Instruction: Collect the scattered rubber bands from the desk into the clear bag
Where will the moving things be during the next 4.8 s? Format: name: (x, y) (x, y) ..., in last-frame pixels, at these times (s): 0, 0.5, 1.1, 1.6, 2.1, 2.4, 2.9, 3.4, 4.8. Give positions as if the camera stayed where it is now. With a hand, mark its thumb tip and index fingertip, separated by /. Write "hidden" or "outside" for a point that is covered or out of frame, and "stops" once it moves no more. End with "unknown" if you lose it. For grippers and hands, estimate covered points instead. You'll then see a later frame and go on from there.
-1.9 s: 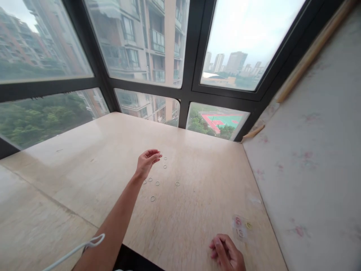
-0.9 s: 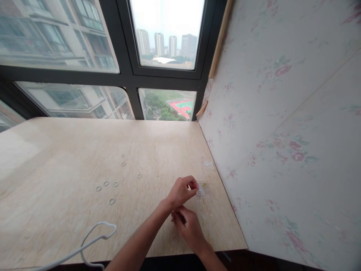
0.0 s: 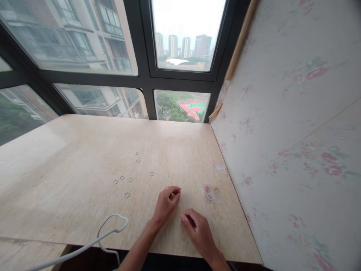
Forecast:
pale yellow rubber band: (152, 174) (152, 174) (152, 175) (161, 173) (166, 186) (165, 189) (168, 190) (177, 194) hidden
left hand: (179, 193)/(181, 192) (170, 193)/(172, 195) (167, 193)/(170, 190) (167, 193)/(171, 192) (165, 189)/(169, 187) (165, 191)/(169, 191) (167, 192)/(172, 193) (173, 196)/(178, 200) (174, 197)/(178, 199)
right hand: (183, 217)/(183, 222) (169, 187)/(169, 191) (154, 174)/(154, 175) (158, 176)/(158, 177) (167, 187)/(167, 187) (167, 191)/(166, 187) (171, 190)/(168, 188) (179, 191)/(178, 191) (217, 208)/(214, 209)

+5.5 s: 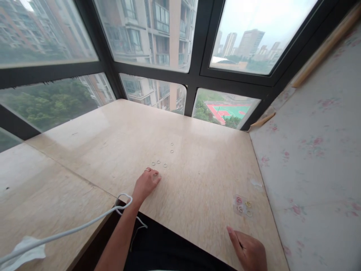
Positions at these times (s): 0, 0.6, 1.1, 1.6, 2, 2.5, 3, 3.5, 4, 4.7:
green rubber band: (159, 178) (174, 178) (246, 204) (244, 200) hidden hidden hidden hidden hidden hidden
green rubber band: (165, 165) (165, 165) (165, 165) (165, 165) (165, 165) (165, 165) (166, 165) (169, 169) (184, 175) (246, 212)
left hand: (158, 177)/(158, 174) (176, 177)/(175, 180) (244, 202)/(245, 206) (243, 197)/(245, 200) (206, 193)/(207, 198) (199, 194)/(201, 201) (200, 195)/(203, 200) stops
right hand: (229, 232)/(235, 248) (227, 228)/(235, 246) (230, 223)/(234, 241) (233, 222)/(235, 241) (236, 222)/(242, 245) (179, 162)/(178, 168) (167, 166)/(166, 168) (171, 173)/(169, 172) (185, 175)/(185, 171) (251, 215)/(249, 208)

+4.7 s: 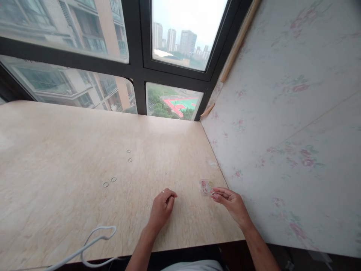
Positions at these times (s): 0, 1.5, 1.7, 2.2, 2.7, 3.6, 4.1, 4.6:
green rubber band: (105, 184) (105, 186) (107, 186) (142, 180) (179, 179) (214, 187) hidden hidden
left hand: (171, 197)/(176, 199) (105, 187)/(106, 185) (104, 187)/(107, 189) (142, 178)/(142, 180) (180, 177)/(179, 178) (214, 188)/(216, 191) (188, 184)/(191, 184) (179, 189)/(183, 190)
right hand: (215, 196)/(212, 189) (210, 210)/(208, 213) (210, 209)/(211, 218) (209, 206)/(214, 219) (210, 202)/(214, 218) (213, 200)/(217, 216) (213, 201)/(222, 216) (193, 198)/(203, 213)

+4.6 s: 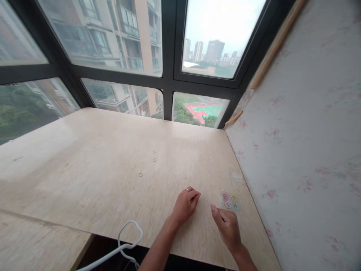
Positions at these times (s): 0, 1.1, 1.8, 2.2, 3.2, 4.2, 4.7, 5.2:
green rubber band: (155, 160) (155, 163) (176, 168) (208, 183) (241, 205) hidden hidden hidden
left hand: (199, 196)/(203, 197) (195, 197)/(197, 202) (191, 185)/(195, 187) (193, 185)/(195, 187) (194, 185)/(196, 187) (151, 176)/(151, 173) (137, 174)/(139, 176) (140, 178)/(139, 179)
right hand: (213, 208)/(223, 226) (157, 165)/(157, 167) (174, 166)/(178, 168) (208, 182)/(209, 182) (242, 206)/(243, 209) (231, 226)/(232, 226) unknown

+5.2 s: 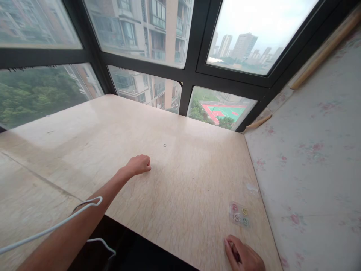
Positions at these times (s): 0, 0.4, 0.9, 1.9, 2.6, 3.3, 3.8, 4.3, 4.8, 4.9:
green rubber band: (150, 167) (158, 174) (173, 180) (247, 218) hidden hidden hidden hidden hidden hidden
green rubber band: (165, 145) (165, 145) (165, 145) (165, 145) (165, 145) (165, 145) (165, 150) (179, 158) (228, 202) (240, 212)
left hand: (147, 168)/(146, 170) (158, 174)/(157, 175) (174, 181)/(171, 182) (248, 215)/(250, 217) (187, 195)/(187, 197) (167, 189)/(170, 190) (167, 188)/(170, 190) (167, 187)/(170, 189) (169, 190)/(171, 190) (170, 190)/(171, 189)
right hand: (226, 245)/(225, 242) (226, 245)/(225, 242) (226, 242)/(225, 240) (229, 239)/(226, 241) (225, 235)/(224, 237) (165, 150)/(165, 146) (168, 151)/(169, 154) (177, 159)/(176, 159) (222, 200)/(221, 201) (235, 210)/(232, 208)

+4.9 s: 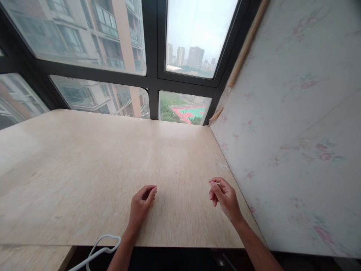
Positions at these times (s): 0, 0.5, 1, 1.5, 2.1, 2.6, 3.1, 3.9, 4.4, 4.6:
green rubber band: (216, 184) (229, 191) hidden hidden hidden hidden hidden hidden hidden hidden
small clear plastic lid: (223, 166) (223, 166) (223, 166) (223, 166) (223, 166) (223, 166) (223, 166) (219, 164) (220, 164) (223, 159)
right hand: (212, 183)/(210, 184) (231, 192)/(228, 192) (233, 200)/(229, 199) (234, 199)/(231, 198) (233, 199)/(229, 198) (233, 199)/(231, 197) (225, 185)/(224, 184) (222, 169)/(217, 157) (216, 169)/(216, 154) (229, 158)/(218, 153)

